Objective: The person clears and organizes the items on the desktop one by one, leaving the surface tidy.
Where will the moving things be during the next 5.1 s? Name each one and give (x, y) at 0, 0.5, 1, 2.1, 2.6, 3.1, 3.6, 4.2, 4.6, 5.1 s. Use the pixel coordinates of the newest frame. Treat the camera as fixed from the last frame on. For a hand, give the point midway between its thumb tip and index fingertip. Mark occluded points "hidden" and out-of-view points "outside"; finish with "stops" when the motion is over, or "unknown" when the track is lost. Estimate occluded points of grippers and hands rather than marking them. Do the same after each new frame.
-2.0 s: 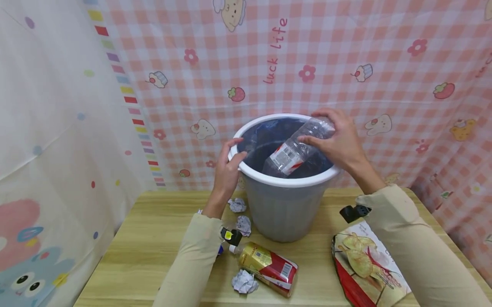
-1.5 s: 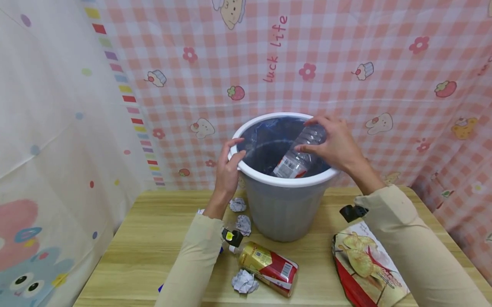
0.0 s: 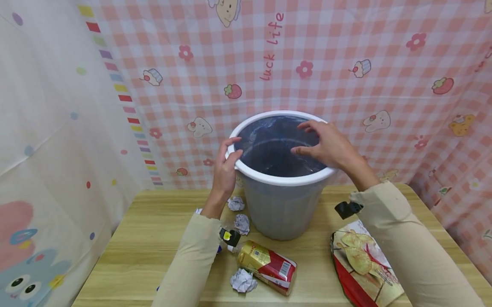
red and white cassava chips bag: (370, 258) (370, 258) (370, 258) (370, 258) (370, 258) (370, 258) (370, 258) (370, 258) (370, 258) (376, 248)
right hand: (293, 140) (293, 139) (299, 132) (335, 146) (354, 166) (367, 190) (379, 221) (395, 250) (394, 255) (375, 264)

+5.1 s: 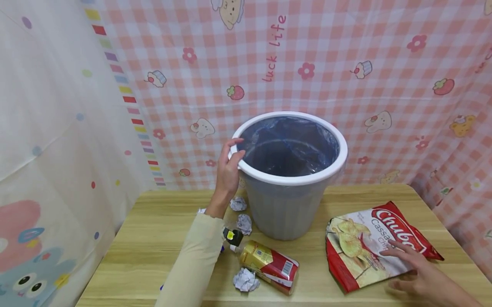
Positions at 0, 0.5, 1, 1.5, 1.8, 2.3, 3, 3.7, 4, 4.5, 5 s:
red and white cassava chips bag: (378, 245) (376, 244) (376, 244) (378, 237) (381, 235) (381, 233) (382, 234) (386, 230) (388, 229) (388, 225) (390, 219)
right hand: (377, 264) (375, 258) (376, 256) (380, 249) (384, 241) (382, 232) (384, 233) (389, 218) (388, 216) (388, 209) (395, 202)

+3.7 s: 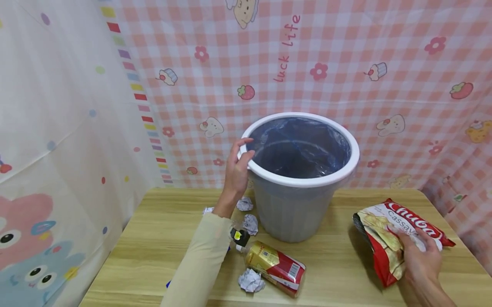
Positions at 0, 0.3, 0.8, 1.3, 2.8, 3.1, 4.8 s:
red and white cassava chips bag: (397, 236) (399, 235) (400, 230) (402, 225) (404, 202) (405, 197) hidden
right hand: (399, 223) (399, 221) (399, 214) (406, 207) (416, 180) (420, 174) unknown

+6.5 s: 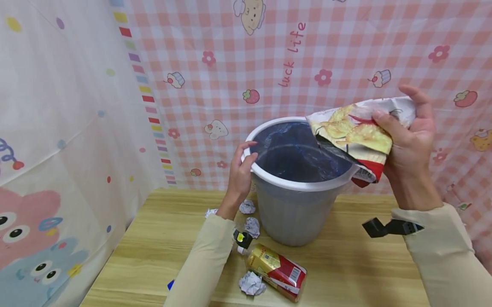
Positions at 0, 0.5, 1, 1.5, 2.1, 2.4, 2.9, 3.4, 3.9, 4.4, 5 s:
red and white cassava chips bag: (361, 134) (329, 132) (313, 139) (307, 146) (307, 151) (305, 153) (303, 157) (302, 158) (300, 160) (299, 162) (286, 162)
right hand: (381, 101) (344, 98) (326, 107) (317, 116) (313, 121) (311, 124) (305, 128) (303, 130) (301, 131) (299, 135) (307, 134)

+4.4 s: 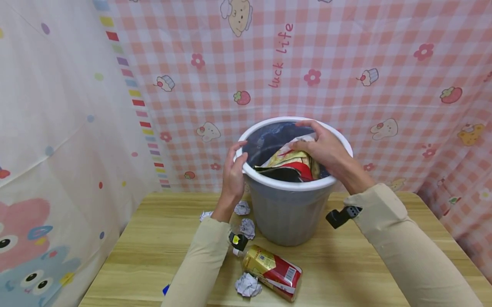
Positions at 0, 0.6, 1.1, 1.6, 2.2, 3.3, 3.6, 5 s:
red and white cassava chips bag: (291, 162) (278, 162) stops
left hand: (245, 148) (245, 147) (245, 147) (244, 148) (245, 148) (246, 147) (244, 145) (223, 192)
right hand: (290, 135) (298, 133) (297, 133) (307, 127) (319, 134) stops

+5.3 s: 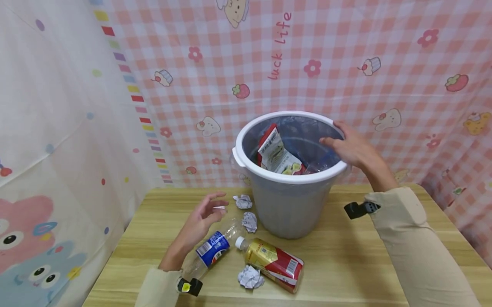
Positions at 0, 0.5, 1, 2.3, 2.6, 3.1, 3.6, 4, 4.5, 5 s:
left hand: (226, 200) (236, 231) (241, 257) (249, 267) (250, 268) (254, 271) (253, 273) (251, 272) (250, 270) (249, 265)

